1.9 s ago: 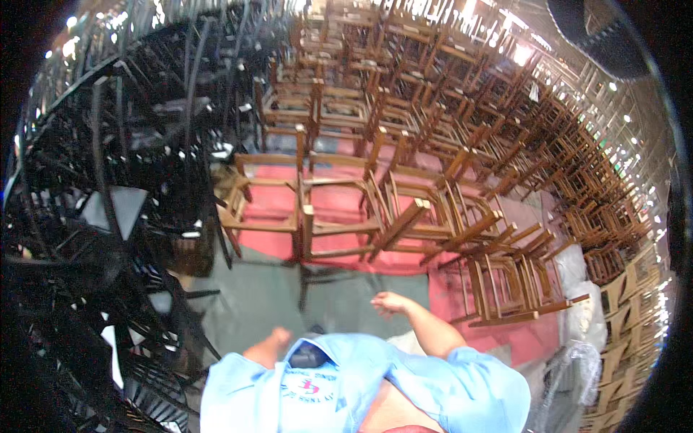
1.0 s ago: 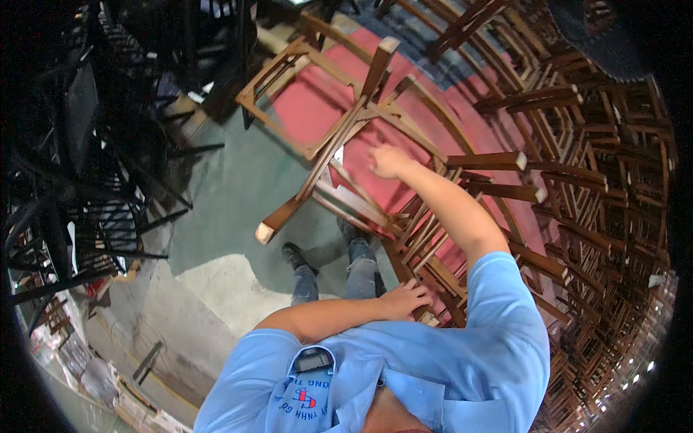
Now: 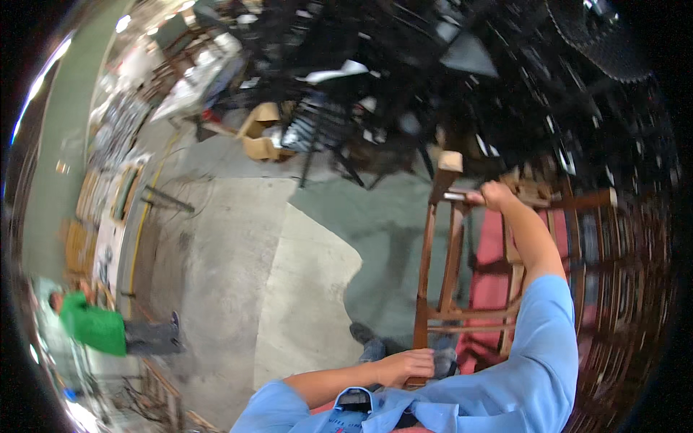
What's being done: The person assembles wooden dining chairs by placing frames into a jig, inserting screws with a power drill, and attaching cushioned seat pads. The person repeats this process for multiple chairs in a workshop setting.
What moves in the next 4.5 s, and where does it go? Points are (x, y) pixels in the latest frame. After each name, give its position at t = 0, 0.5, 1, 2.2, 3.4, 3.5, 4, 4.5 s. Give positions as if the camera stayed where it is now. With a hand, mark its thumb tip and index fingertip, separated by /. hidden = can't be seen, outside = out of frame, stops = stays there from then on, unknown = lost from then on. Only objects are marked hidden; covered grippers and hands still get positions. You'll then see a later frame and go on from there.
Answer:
brown wooden chair frame: (487, 265) (305, 213) (159, 212) (136, 189) (148, 196) (149, 195) (151, 199) (159, 196)
left hand: (418, 383)/(424, 376) (254, 342)/(239, 320) (139, 300)/(149, 292) (104, 208)/(108, 211) (113, 212)/(117, 213) (113, 212)/(117, 214) (118, 212)/(122, 222) (123, 205)/(129, 215)
right hand: (468, 198)/(488, 200) (282, 152)/(301, 142) (150, 161)/(154, 163) (148, 165)/(152, 165) (151, 166)/(154, 165) (151, 166)/(153, 165) (147, 156)/(155, 158) (144, 165)/(151, 163)

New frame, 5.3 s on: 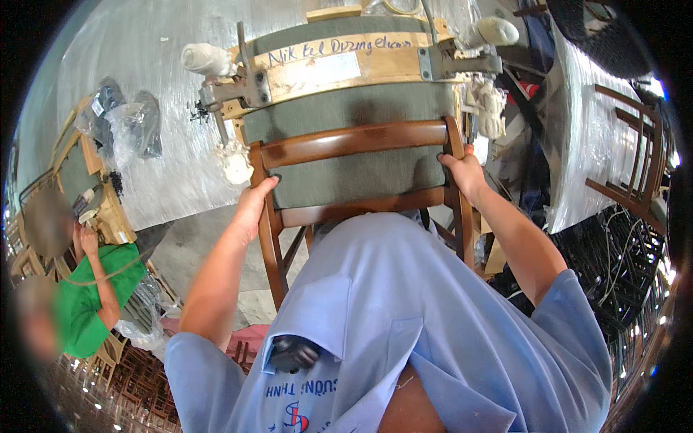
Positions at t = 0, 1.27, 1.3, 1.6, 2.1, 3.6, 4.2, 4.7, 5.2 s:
brown wooden chair frame: (363, 200) (366, 203) (366, 205) (366, 194) (362, 201) (365, 196) (364, 198) (360, 190) (398, 184)
toggle clamp with white wrapped handle: (225, 95) (225, 95) (225, 95) (225, 95) (264, 69) (250, 92) (250, 92) (238, 57) (227, 63)
toggle clamp with white wrapped handle: (476, 65) (476, 65) (476, 65) (476, 65) (476, 65) (476, 65) (476, 65) (476, 65) (411, 40)
left hand: (274, 178)/(277, 184) (278, 172)/(273, 176) (279, 171)/(274, 175) (279, 163)/(272, 165) (284, 164)/(276, 167) (278, 166)/(273, 171) (274, 169)/(266, 178) (295, 74)/(276, 59) outside
right hand: (442, 159)/(448, 159) (440, 155)/(454, 146) (439, 157)/(455, 141) (233, 56)/(246, 27) (210, 5)/(235, 3) (359, 152)/(369, 144) (438, 163)/(451, 151) (432, 156)/(440, 157) (427, 155)/(431, 154)

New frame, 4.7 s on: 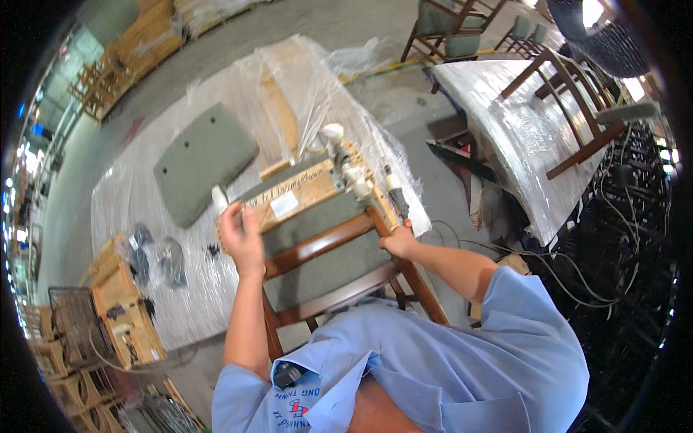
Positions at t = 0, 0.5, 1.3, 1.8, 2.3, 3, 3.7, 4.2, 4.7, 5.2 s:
brown wooden chair frame: (338, 292) (368, 277) (346, 294) (337, 298) (335, 300) (325, 302) (330, 298) stops
toggle clamp with white wrapped handle: (225, 210) (221, 216) (230, 223) (234, 238) stops
toggle clamp with white wrapped handle: (344, 160) (329, 168) (356, 186) stops
left hand: (250, 210)/(240, 205) (323, 118)/(317, 126) (224, 211)/(213, 210) (260, 274)/(252, 281) (260, 276)/(253, 282) (262, 275)/(262, 284) (261, 276)/(260, 287) (262, 278)/(259, 286) (260, 277)/(259, 290) (260, 280)/(257, 293)

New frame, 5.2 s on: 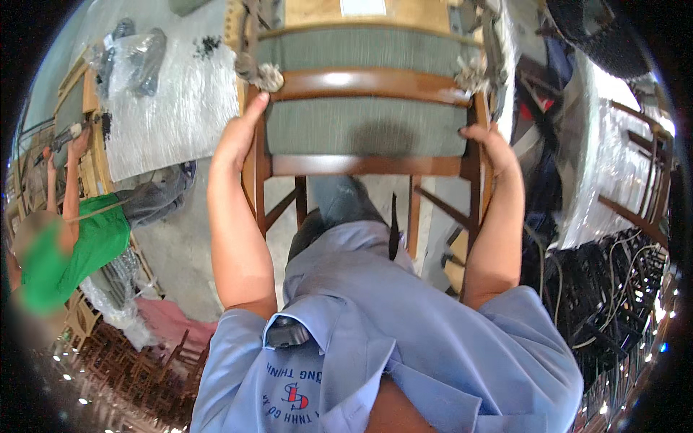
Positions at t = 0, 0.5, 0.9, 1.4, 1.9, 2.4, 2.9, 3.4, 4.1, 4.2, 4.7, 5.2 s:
brown wooden chair frame: (366, 166) (367, 164) (367, 162) (367, 167) (367, 167) (368, 165) (371, 165) (413, 166) stops
power screwdriver with long bit: (496, 86) (496, 86) (496, 86) (496, 86) (496, 86) (496, 86) (496, 86) (490, 88) (419, 368) (417, 349) (418, 269) (404, 263)
handful of small black screws: hidden hidden hidden (207, 64) (208, 76) (187, 107) hidden hidden (363, 169) (355, 159) (315, 155) (331, 146)
left hand: (264, 98)/(249, 117) (268, 94)/(258, 110) (233, 94)/(242, 117) (213, 64)/(202, 66) (211, 80)/(206, 81) (180, 99)/(183, 101) (204, 88)/(200, 102) (215, 113)/(220, 122) (374, 152)/(379, 147) (361, 146)/(369, 141) (319, 129)/(323, 131) (329, 141)/(331, 144)
right hand: (465, 131)/(471, 123) (461, 128)/(469, 117) (462, 129)/(463, 123) (460, 137)/(461, 128) (459, 137)/(460, 129) (458, 135)/(458, 125) (454, 116)/(459, 123) (476, 90)/(490, 90) (406, 370)/(414, 343) (406, 357)/(413, 337) (413, 275)/(406, 267) (397, 276)/(386, 270)

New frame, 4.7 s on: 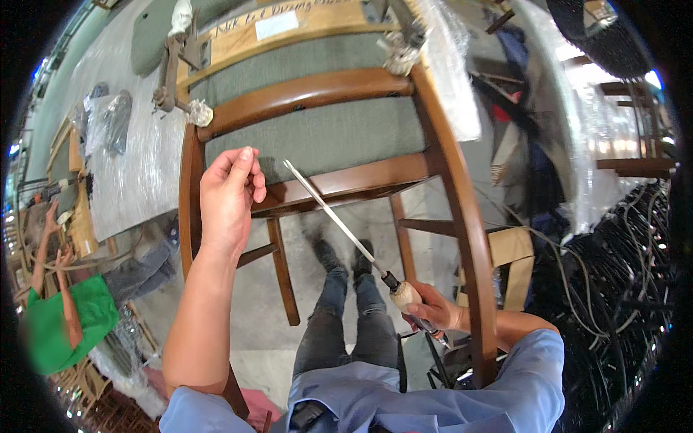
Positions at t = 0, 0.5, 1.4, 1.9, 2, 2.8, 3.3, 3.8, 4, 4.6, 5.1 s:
power screwdriver with long bit: (407, 299) (398, 285) (408, 287) (410, 281) (416, 275) (438, 254) (442, 249) (444, 250) (433, 255) (436, 252) (439, 252)
handful of small black screws: (250, 179) (263, 164) (272, 173) (272, 174) (275, 185) hidden hidden hidden hidden hidden hidden
left hand: (247, 148)/(257, 153) (258, 158)/(263, 163) (267, 162)/(271, 169) (265, 158)/(272, 168) (273, 163)/(281, 171) (292, 175)/(296, 179) (300, 180)/(302, 185) (308, 186)/(308, 191) (307, 186)/(307, 190) (312, 188)/(313, 192) (315, 196)/(316, 193)
right hand: (405, 309)/(398, 301) (385, 313)/(373, 309) (391, 312)/(379, 317) (388, 315)/(383, 301) (392, 310)/(387, 298) (421, 282)/(396, 286) (428, 277)/(398, 285) (431, 274)/(399, 288) (421, 284)/(392, 292) (428, 275)/(400, 289) (427, 282)/(403, 289)

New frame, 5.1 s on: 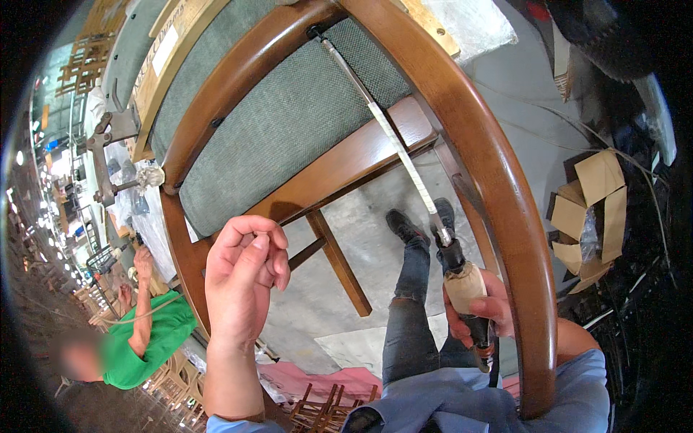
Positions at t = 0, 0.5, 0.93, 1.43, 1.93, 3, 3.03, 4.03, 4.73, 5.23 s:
power screwdriver with long bit: (466, 288) (468, 280) (469, 273) (467, 265) (429, 344) (413, 339) (413, 339) (398, 343) (366, 314) (367, 308)
handful of small black screws: hidden (269, 247) (271, 249) (267, 235) (222, 213) (230, 198) (232, 196) hidden hidden hidden
left hand: (260, 233)/(268, 224) (262, 240)/(270, 227) (268, 251)/(277, 238) (261, 226)/(274, 212) (212, 204)/(222, 186) (220, 193)/(233, 181) (221, 192)/(233, 180) (225, 193)/(245, 185) (248, 199)/(250, 183) (252, 200)/(255, 194)
right hand: (472, 305)/(447, 304) (478, 294)/(453, 298) (471, 291)/(453, 291) (469, 286)/(456, 277) (421, 366)/(421, 341) (413, 353)/(407, 342) (412, 353)/(407, 340) (402, 358)/(388, 347) (362, 335)/(358, 320) (362, 327)/(358, 313)

